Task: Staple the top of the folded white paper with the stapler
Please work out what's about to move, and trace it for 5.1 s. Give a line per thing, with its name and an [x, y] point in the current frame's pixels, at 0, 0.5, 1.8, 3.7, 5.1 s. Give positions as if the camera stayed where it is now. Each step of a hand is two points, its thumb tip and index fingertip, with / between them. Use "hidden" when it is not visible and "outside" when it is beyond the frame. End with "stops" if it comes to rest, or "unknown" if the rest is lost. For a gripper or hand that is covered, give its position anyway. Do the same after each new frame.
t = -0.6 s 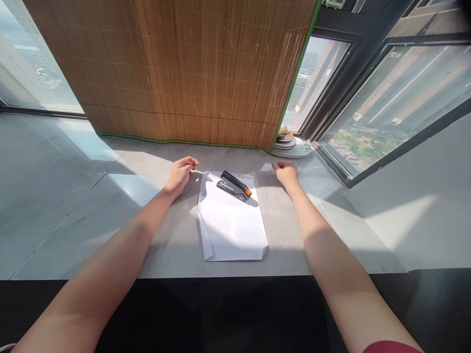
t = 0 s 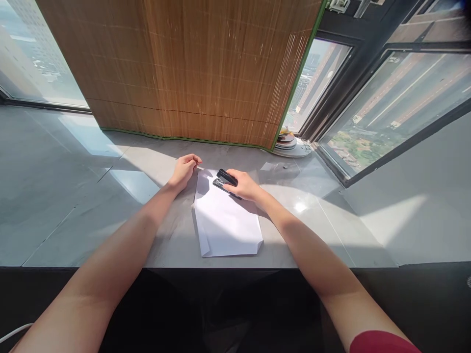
black and orange stapler: [227, 183] [277, 185] [288, 188] [171, 183] [171, 183]
folded white paper: [227, 214] [281, 213] [285, 212] [161, 206] [160, 207]
left hand: [196, 165]/[201, 164] [196, 165]/[200, 164] [194, 165]/[198, 165] [122, 186]/[114, 177] [151, 194]/[154, 184]
right hand: [224, 186]/[224, 180] [274, 190]/[272, 181] [280, 176]/[278, 169] unknown

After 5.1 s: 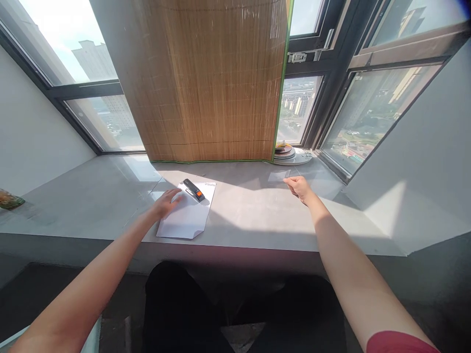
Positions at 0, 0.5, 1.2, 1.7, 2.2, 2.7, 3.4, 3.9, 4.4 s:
black and orange stapler: [193, 191] [193, 191] [193, 191] [238, 190] [240, 192] [241, 193] [240, 194] [229, 199] [240, 193]
folded white paper: [187, 211] [191, 210] [236, 212] [235, 213] [236, 212] [234, 213] stops
left hand: [181, 199]/[183, 193] [192, 203]/[189, 192] [233, 204]/[226, 192] [233, 204]/[226, 191] [233, 204]/[226, 192] [232, 204]/[223, 189] [212, 192]/[212, 181] [212, 189]/[221, 192] [216, 187]/[219, 182]
right hand: [281, 179]/[295, 185] [280, 180]/[294, 185] [271, 184]/[280, 189] [241, 200]/[241, 192] [251, 194]/[247, 187] [256, 194]/[253, 196] [241, 198]/[238, 193] [234, 205]/[226, 207] [240, 198]/[238, 193]

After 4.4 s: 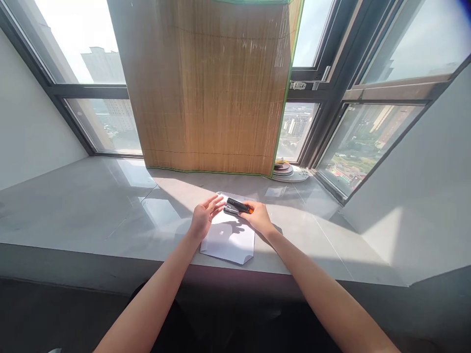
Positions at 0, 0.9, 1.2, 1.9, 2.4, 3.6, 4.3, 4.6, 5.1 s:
black and orange stapler: [238, 208] [236, 207] [238, 210] [238, 210] [238, 210] [245, 202] [242, 203] [252, 192] [263, 196]
left hand: [216, 200]/[218, 195] [231, 217]/[229, 201] [215, 202]/[216, 202] [206, 187]/[207, 187] [202, 187]/[202, 192] [234, 202]/[235, 205] [236, 206]/[238, 200] [232, 196]/[232, 194] [227, 194]/[228, 198]
right hand: [239, 213]/[238, 208] [239, 215]/[238, 221] [279, 180]/[278, 179] [287, 190]/[285, 191] [254, 189]/[252, 192] [247, 206]/[241, 201] [241, 208]/[235, 202] [252, 195]/[251, 191] [266, 200]/[261, 196]

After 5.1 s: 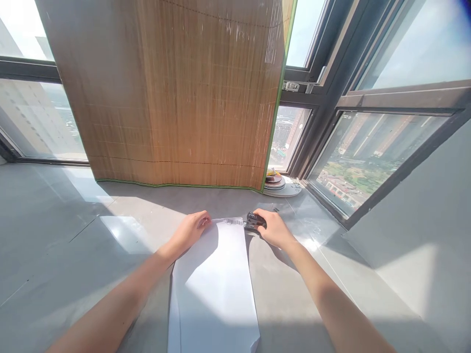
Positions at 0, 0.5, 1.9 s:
folded white paper: [213, 289] [218, 293] [212, 303]
left hand: [209, 222]/[209, 226] [211, 223]/[212, 229] [219, 233]/[226, 228]
right hand: [260, 227]/[252, 222] [244, 230]/[244, 229] [250, 216]/[252, 229]

